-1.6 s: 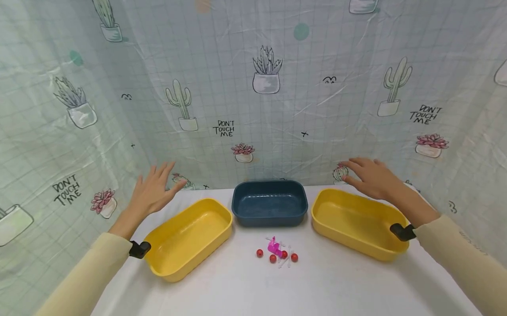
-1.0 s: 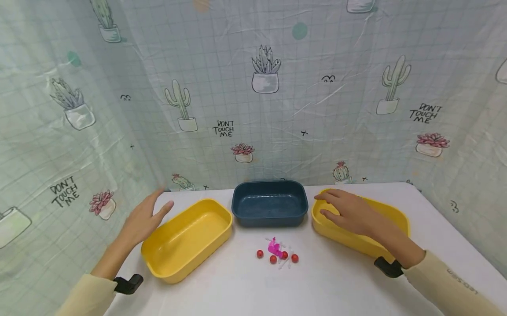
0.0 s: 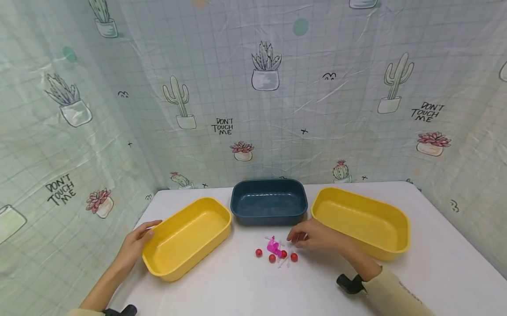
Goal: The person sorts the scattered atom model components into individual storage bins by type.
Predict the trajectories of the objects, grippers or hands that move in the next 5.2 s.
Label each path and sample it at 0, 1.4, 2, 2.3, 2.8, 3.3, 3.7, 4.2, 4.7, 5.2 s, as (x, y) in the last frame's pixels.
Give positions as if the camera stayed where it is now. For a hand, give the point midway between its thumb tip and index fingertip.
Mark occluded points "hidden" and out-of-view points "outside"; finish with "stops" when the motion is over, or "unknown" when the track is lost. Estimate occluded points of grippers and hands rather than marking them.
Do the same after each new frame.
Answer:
thin white connector stick: (283, 261) (283, 261) (285, 257) (284, 251) (280, 242) (270, 233) (255, 226) (238, 222) (225, 218) (209, 216)
left hand: (155, 226) (162, 218) stops
right hand: (290, 246) (288, 252) (288, 249) (286, 244) (283, 237) (274, 229) (258, 223) (243, 219) (232, 215) (215, 213)

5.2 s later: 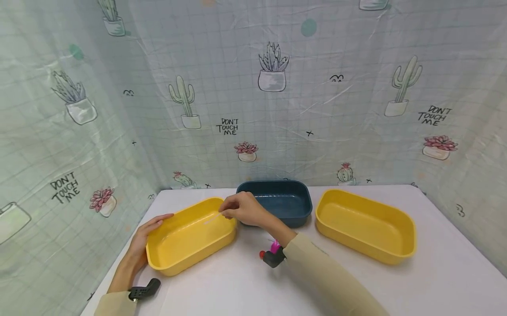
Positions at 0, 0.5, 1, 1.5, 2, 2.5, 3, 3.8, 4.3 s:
thin white connector stick: (213, 217) (200, 217) (193, 221) (187, 225) stops
right hand: (219, 214) (208, 213) (199, 216) (194, 221) (195, 222) (197, 223) (196, 224) (195, 223) (200, 216)

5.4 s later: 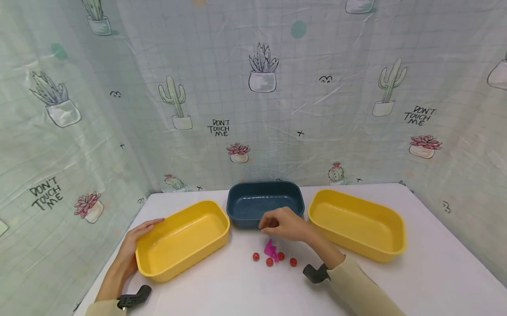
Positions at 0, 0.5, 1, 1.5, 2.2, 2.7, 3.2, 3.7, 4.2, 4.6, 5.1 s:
thin white connector stick: hidden hidden hidden (277, 254) (277, 256) (277, 256) (277, 256) (282, 250) (282, 242) (277, 233) (273, 233)
right hand: (259, 231) (273, 239) (273, 244) (273, 246) (277, 248) (277, 248) (276, 248) (279, 241) (282, 233) (280, 230) (277, 229)

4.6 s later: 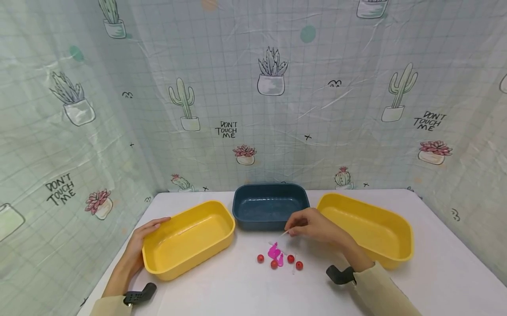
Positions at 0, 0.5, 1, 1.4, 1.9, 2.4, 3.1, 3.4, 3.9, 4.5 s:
thin white connector stick: (282, 235) (278, 235) (276, 231) (271, 230) (259, 229) (241, 224) (219, 224) (209, 225) (196, 225) (189, 228)
right hand: (285, 232) (283, 232) (281, 230) (277, 228) (265, 226) (247, 222) (225, 221) (216, 222) (203, 222) (194, 223)

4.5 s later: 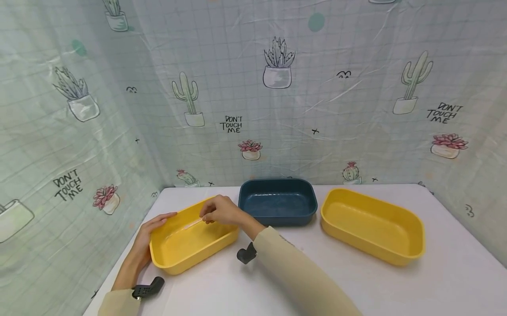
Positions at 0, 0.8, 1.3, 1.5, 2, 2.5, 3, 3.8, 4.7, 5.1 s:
right hand: (200, 219) (200, 222) (201, 225) (202, 224) (202, 223) (202, 224) (201, 222) (199, 205) (246, 208) (271, 219)

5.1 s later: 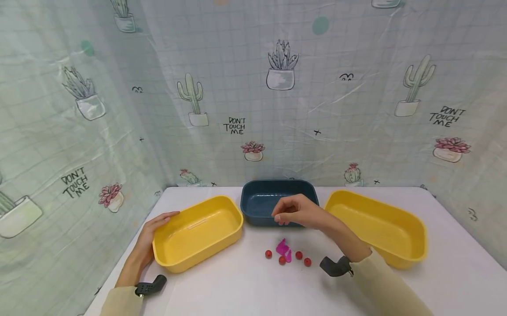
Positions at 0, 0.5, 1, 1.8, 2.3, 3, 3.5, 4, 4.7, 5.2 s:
thin white connector stick: (303, 262) (303, 262) (303, 262) (303, 262) (303, 260) (303, 259) (300, 256) (296, 250) (293, 241) (288, 232)
right hand: (272, 220) (289, 236) (297, 245) (300, 253) (301, 251) (300, 248) (299, 245) (297, 241) (296, 232) (293, 226)

